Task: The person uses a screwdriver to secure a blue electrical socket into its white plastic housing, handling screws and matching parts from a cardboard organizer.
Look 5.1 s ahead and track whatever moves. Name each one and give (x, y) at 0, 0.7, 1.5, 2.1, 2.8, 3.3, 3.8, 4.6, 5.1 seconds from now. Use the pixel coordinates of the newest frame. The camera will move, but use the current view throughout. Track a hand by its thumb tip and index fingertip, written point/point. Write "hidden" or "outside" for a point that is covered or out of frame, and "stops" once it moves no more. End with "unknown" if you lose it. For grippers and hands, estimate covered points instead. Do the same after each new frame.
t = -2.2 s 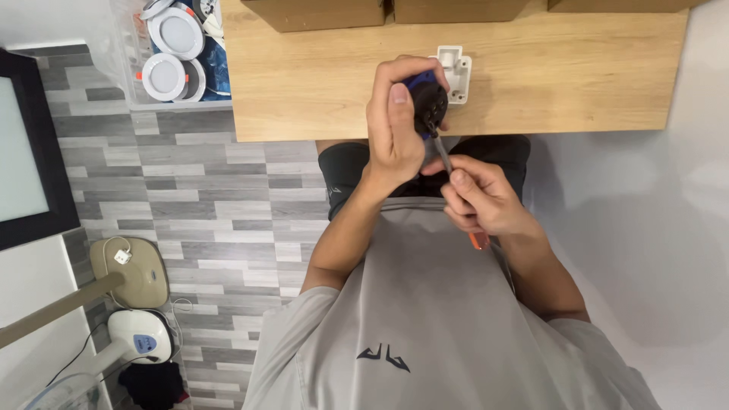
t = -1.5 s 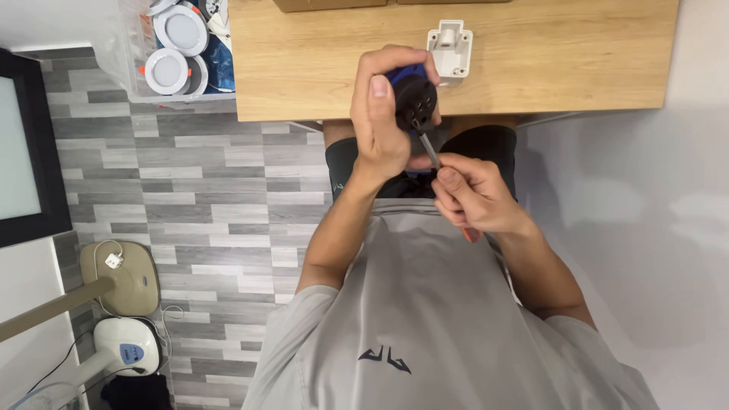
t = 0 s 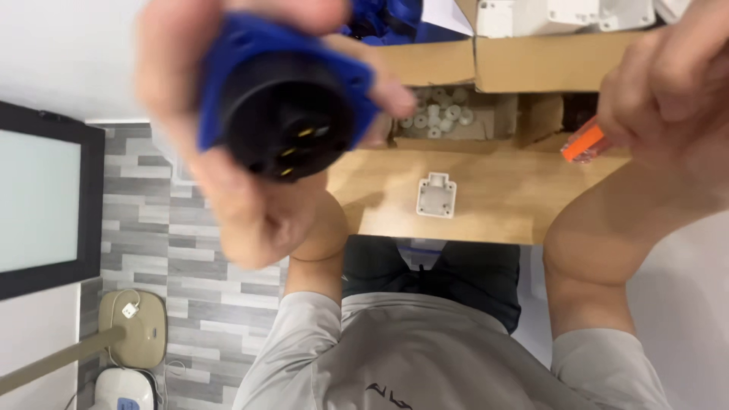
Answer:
blue and black lidded socket: (285, 100) (446, 49) (444, 16) (445, 23) (461, 58) (461, 58) (452, 81) (453, 26) (470, 40)
orange-handled screwdriver: (621, 120) (644, 71) (615, 72) (540, 45) (557, 51) (579, 40) (552, 109) (598, 69) (583, 62)
left hand: (255, 178)/(295, 68) (381, 55)/outside (468, 87)/outside outside outside/(488, 21) outside/(483, 9) (410, 18)/outside (478, 52)/outside (460, 61)/outside
right hand: outside/(709, 94) (650, 61)/(639, 12) (519, 59)/outside (425, 76)/outside outside/(577, 49) (595, 19)/outside (440, 139)/(474, 71) (538, 73)/outside (516, 18)/outside

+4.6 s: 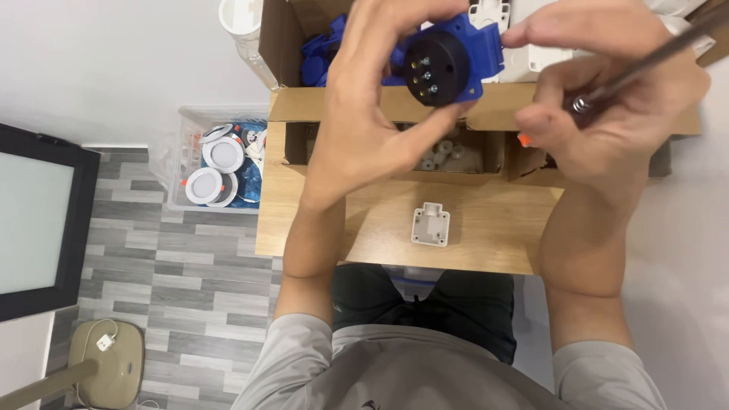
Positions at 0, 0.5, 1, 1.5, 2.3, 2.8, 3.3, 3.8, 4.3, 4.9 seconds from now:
blue and black lidded socket: (449, 63) (464, 75) (470, 71) (471, 65) (458, 75) (471, 71) (478, 74) (484, 68) (485, 78) (469, 78)
orange-handled screwdriver: (582, 104) (568, 96) (571, 98) (563, 105) (577, 108) (577, 94) (594, 94) (595, 98) (594, 106) (596, 111)
left hand: (472, 86)/(461, 13) (454, 93)/(486, 23) (448, 89)/(460, 27) (463, 108)/(461, 35) (445, 94)/(463, 12) (475, 107)/(482, 32) (465, 95)/(490, 28) (486, 112)/(470, 4) (479, 112)/(481, 52) (457, 112)/(457, 45)
right hand: (529, 107)/(543, 30) (505, 55)/(503, 28) (509, 65)/(520, 27) (503, 84)/(516, 6) (477, 97)/(517, 67) (527, 64)/outside (522, 50)/(518, 18) (536, 46)/(538, 33) (528, 69)/(545, 27) (538, 88)/(532, 26)

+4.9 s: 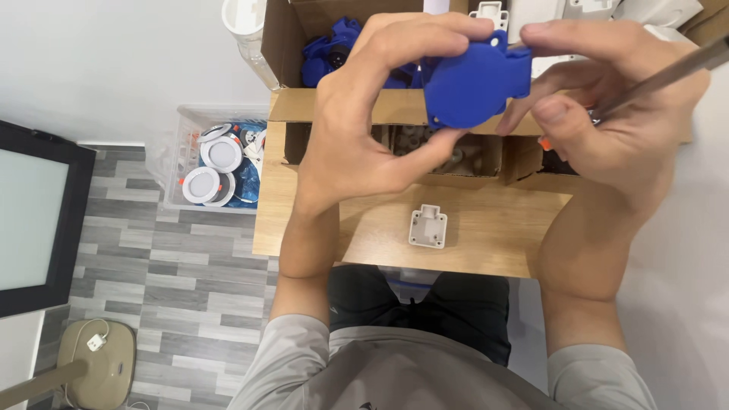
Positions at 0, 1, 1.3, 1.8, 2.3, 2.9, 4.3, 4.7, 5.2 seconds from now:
blue and black lidded socket: (474, 82) (465, 82) (462, 78) (320, 27) (320, 37) hidden hidden hidden hidden
orange-handled screwdriver: (597, 116) (583, 115) (585, 115) (490, 166) (430, 226) (466, 200) (596, 153) (572, 156) (577, 149)
white plastic socket housing: (427, 228) (427, 228) (427, 228) (427, 228) (424, 212) (420, 196) (524, 144) (494, 127) (499, 112)
left hand: (461, 115)/(464, 49) (468, 97)/(479, 31) (478, 100)/(479, 11) (376, 31)/outside (331, 13)/(299, 40) (410, 29)/(369, 75) (480, 167)/(497, 68) (490, 158)/(480, 59) (500, 142)/(490, 57)
right hand: (541, 93)/(536, 33) (490, 84)/(521, 71) (498, 89)/(538, 38) (457, 166)/(441, 142) (424, 258)/(418, 234) (447, 229)/(421, 175) (502, 174)/(572, 61) (503, 177)/(531, 33) (521, 153)/(538, 39)

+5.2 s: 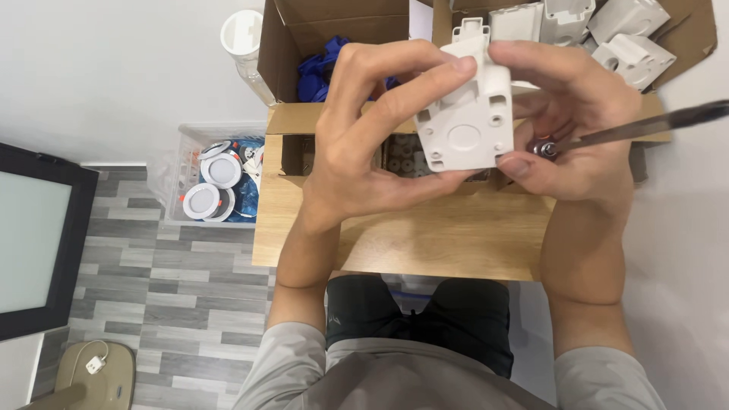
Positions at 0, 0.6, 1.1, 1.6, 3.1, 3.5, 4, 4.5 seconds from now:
orange-handled screwdriver: (550, 148) (547, 162) (576, 143) (577, 139) (547, 152) (546, 155) (540, 160) (533, 159)
white plastic socket housing: (465, 112) (456, 96) (472, 104) (480, 101) (457, 140) (461, 148) (455, 150) (449, 152)
left hand: (477, 143)/(458, 65) (428, 137)/(433, 39) (414, 132)/(452, 72) (426, 129)/(452, 79) (489, 151)/(456, 96) (490, 183)/(443, 139) (480, 155)/(470, 142) (487, 178)/(459, 144)
right hand: (499, 154)/(508, 49) (455, 151)/(510, 103) (535, 123)/(545, 26) (532, 123)/(512, 47) (502, 151)/(484, 104) (491, 167)/(464, 94) (479, 174)/(458, 99) (470, 174)/(454, 97)

